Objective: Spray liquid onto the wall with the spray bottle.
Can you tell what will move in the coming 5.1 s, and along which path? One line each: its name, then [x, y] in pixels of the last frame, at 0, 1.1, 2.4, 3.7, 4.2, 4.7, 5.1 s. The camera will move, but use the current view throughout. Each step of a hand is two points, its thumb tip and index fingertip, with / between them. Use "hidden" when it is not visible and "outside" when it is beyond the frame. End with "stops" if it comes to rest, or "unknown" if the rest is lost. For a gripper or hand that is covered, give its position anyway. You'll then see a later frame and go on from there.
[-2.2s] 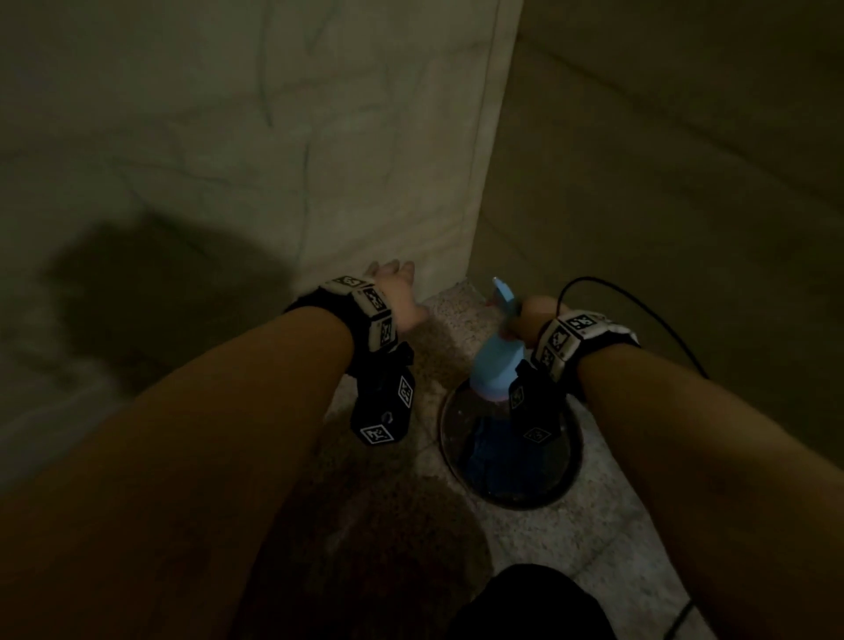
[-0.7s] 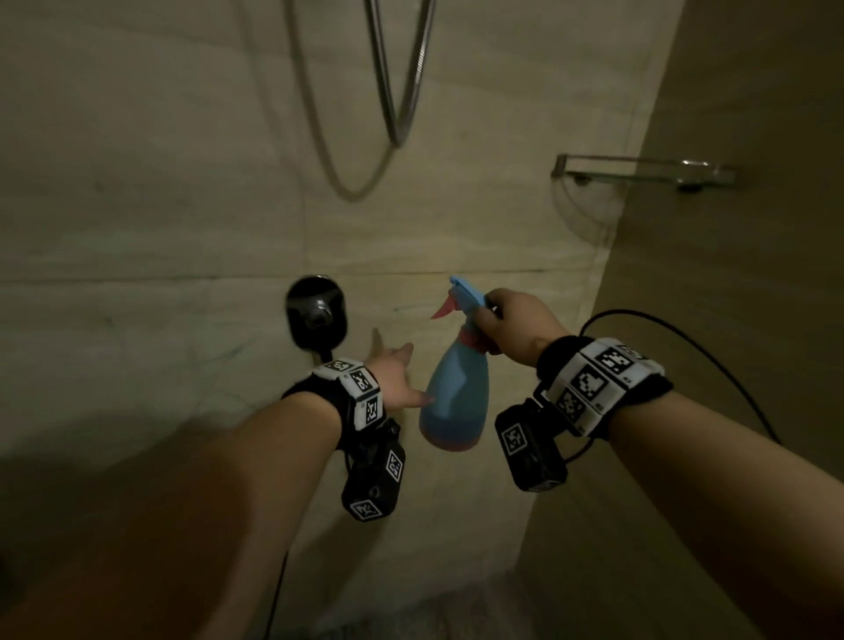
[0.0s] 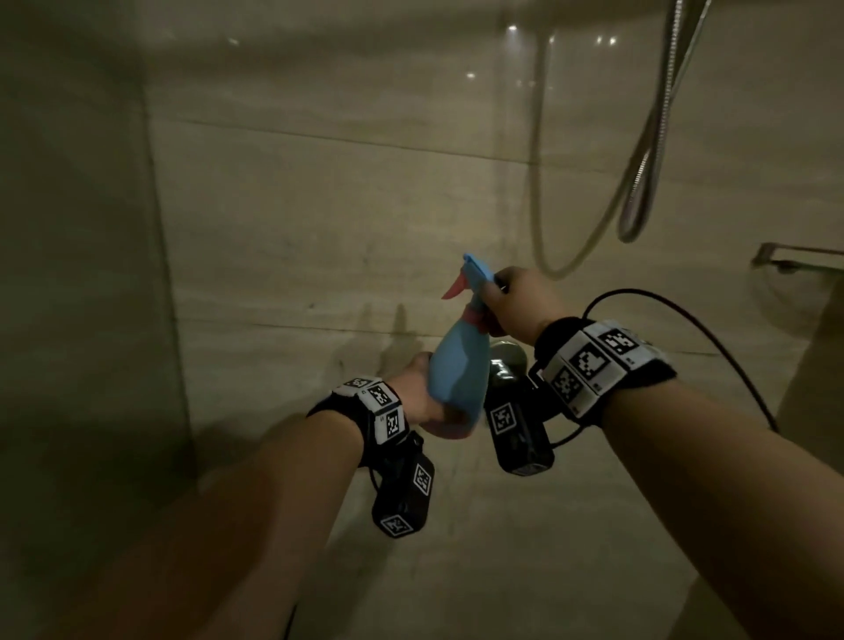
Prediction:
blue spray bottle: [462, 356] [305, 235] [320, 239] [431, 284] [458, 292] [487, 308] [431, 337]
left hand: [479, 425]/[434, 360] [311, 274]/[280, 231] [322, 274]/[314, 247] [434, 314]/[421, 291] [460, 328]/[447, 297] [487, 343]/[466, 320] [437, 383]/[412, 346]
right hand: [477, 284]/[479, 297] [284, 184]/[294, 190] [303, 187]/[318, 195] [423, 232]/[434, 242] [446, 238]/[460, 250] [479, 263]/[486, 272] [414, 296]/[429, 294]

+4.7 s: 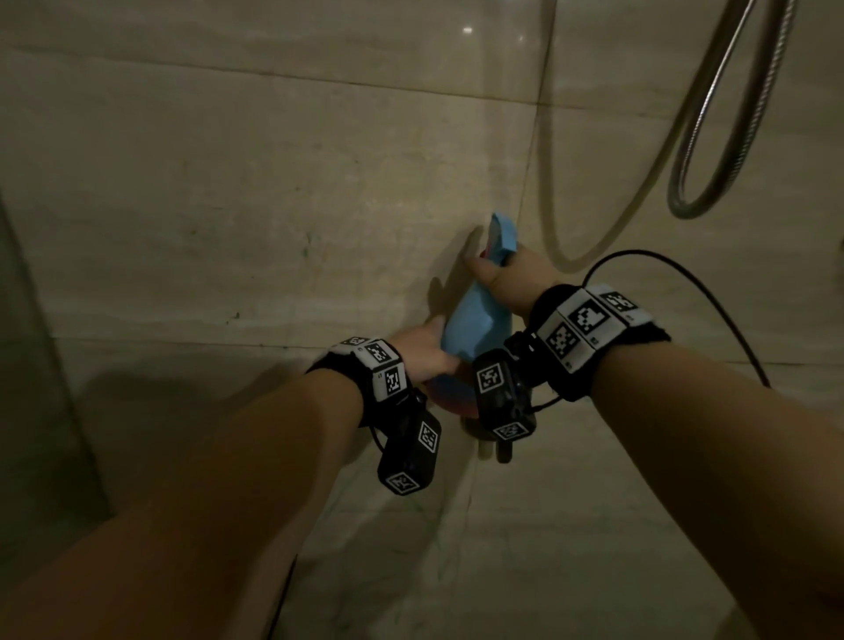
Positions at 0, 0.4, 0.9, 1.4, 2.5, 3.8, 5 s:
blue spray bottle: [477, 318] [399, 361] [265, 425] [198, 434] [317, 465] [313, 539] [274, 571]
left hand: [476, 370]/[451, 331] [406, 429]/[377, 369] [272, 492]/[262, 434] [190, 498]/[202, 451] [309, 518]/[313, 473] [323, 600]/[311, 538] [263, 636]/[270, 575]
right hand: [465, 254]/[476, 266] [371, 304]/[395, 300] [241, 360]/[262, 366] [179, 367]/[204, 370] [323, 393]/[333, 412] [301, 473]/[321, 483] [271, 505]/[285, 510]

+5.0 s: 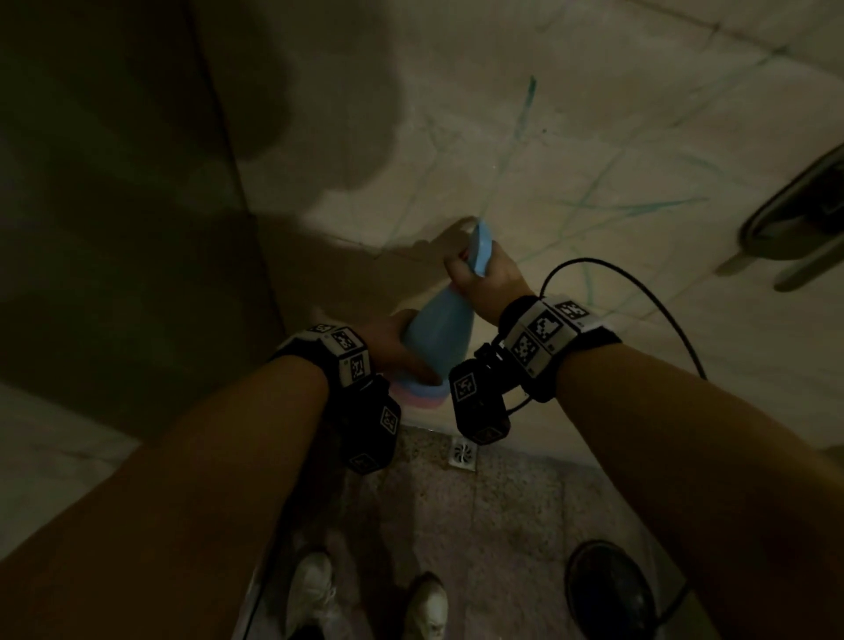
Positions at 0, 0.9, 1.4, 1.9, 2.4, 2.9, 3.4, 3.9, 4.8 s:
blue spray bottle: [442, 326] [533, 364] [583, 371] [681, 379] outside outside outside outside outside
left hand: [438, 382]/[427, 325] [547, 422]/[512, 361] [605, 446]/[556, 360] [631, 434]/[630, 359] outside outside outside outside outside
right hand: [444, 257]/[455, 267] [533, 295]/[547, 310] [597, 299]/[606, 302] [732, 285]/[739, 304] outside outside outside outside outside

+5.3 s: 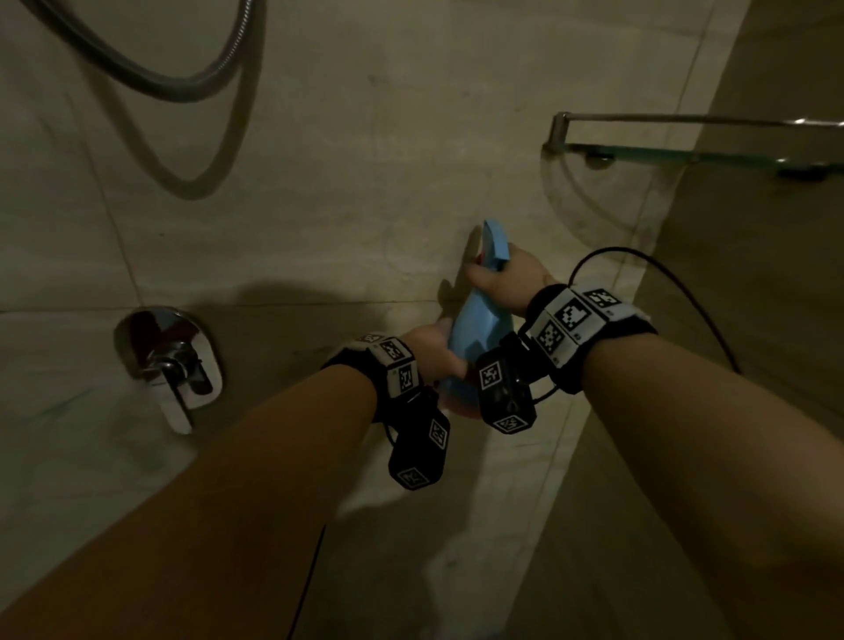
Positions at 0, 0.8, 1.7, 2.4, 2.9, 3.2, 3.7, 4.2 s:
blue spray bottle: [479, 325] [510, 376] [326, 430] [357, 447] [400, 457] [426, 448] [482, 457] [488, 482]
left hand: [485, 378]/[463, 332] [518, 430]/[497, 392] [322, 478]/[314, 442] [348, 506]/[346, 465] [394, 515]/[387, 474] [411, 499]/[409, 461] [467, 498]/[464, 463] [491, 527]/[477, 500]
right hand: [461, 268]/[476, 271] [499, 316]/[514, 323] [302, 379]/[319, 380] [338, 397]/[361, 396] [387, 405]/[410, 399] [411, 395]/[432, 392] [473, 401]/[492, 398] [476, 427]/[496, 433]

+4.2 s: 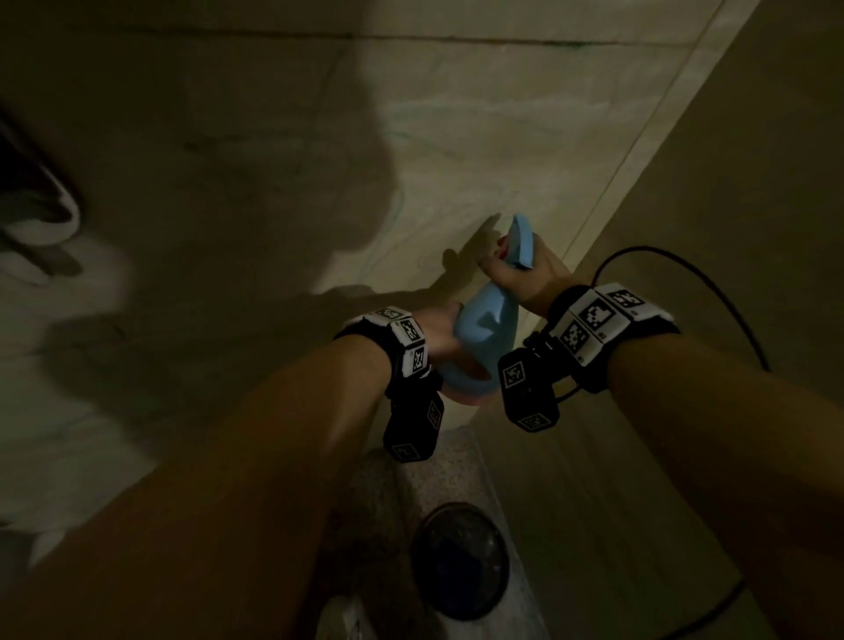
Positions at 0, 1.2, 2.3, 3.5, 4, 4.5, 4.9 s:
blue spray bottle: [487, 319] [334, 384] [435, 358] [388, 385] [359, 479] [308, 522] [323, 528]
left hand: [490, 367]/[471, 339] [350, 428]/[335, 375] [441, 406]/[425, 362] [380, 420]/[362, 359] [312, 482]/[293, 424] [266, 499]/[259, 456] [301, 504]/[292, 459]
right hand: [474, 257]/[499, 262] [318, 329]/[328, 319] [403, 294]/[437, 301] [404, 329]/[407, 295] [370, 406]/[358, 376] [319, 456]/[318, 425] [332, 479]/[332, 463]

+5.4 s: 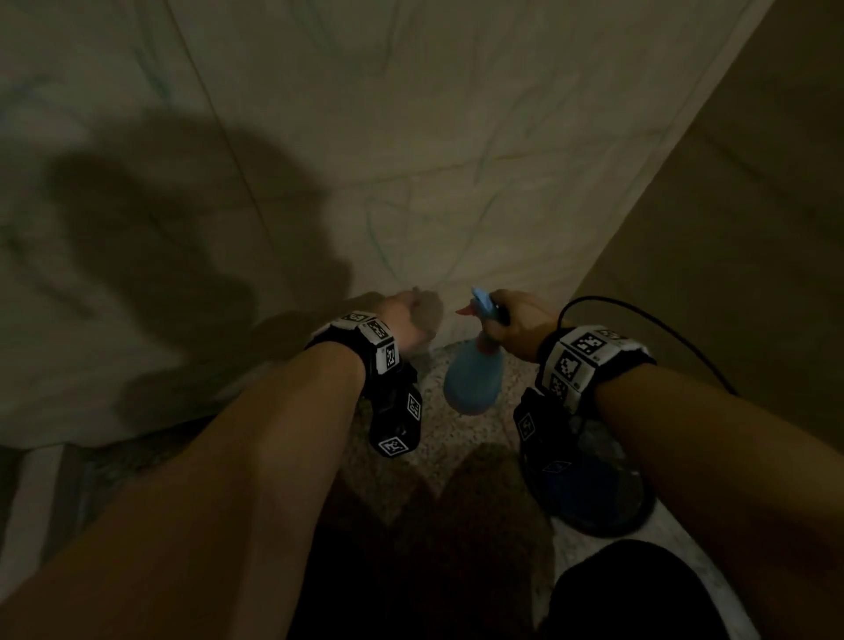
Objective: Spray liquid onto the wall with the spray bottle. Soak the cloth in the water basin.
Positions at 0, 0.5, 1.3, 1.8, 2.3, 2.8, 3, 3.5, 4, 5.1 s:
blue spray bottle: [475, 364] [466, 387] [557, 438] [679, 513] [746, 552] [750, 539] [745, 535] [726, 512] stops
left hand: [426, 331]/[410, 300] [444, 346]/[419, 321] [507, 388]/[495, 368] [595, 433]/[579, 402] [643, 466]/[625, 433] [636, 460]/[620, 428] [629, 457]/[613, 427] [597, 437]/[578, 409] [554, 420]/[539, 392] [548, 441]/[536, 428]
right hand: [481, 317]/[477, 311] [481, 349]/[485, 339] [568, 386]/[578, 401] [682, 473]/[694, 468] [732, 527]/[744, 520] [729, 529]/[751, 514] [726, 523]/[740, 507] [723, 471]/[751, 467] [616, 451]/[630, 435] [597, 486]/[597, 487]

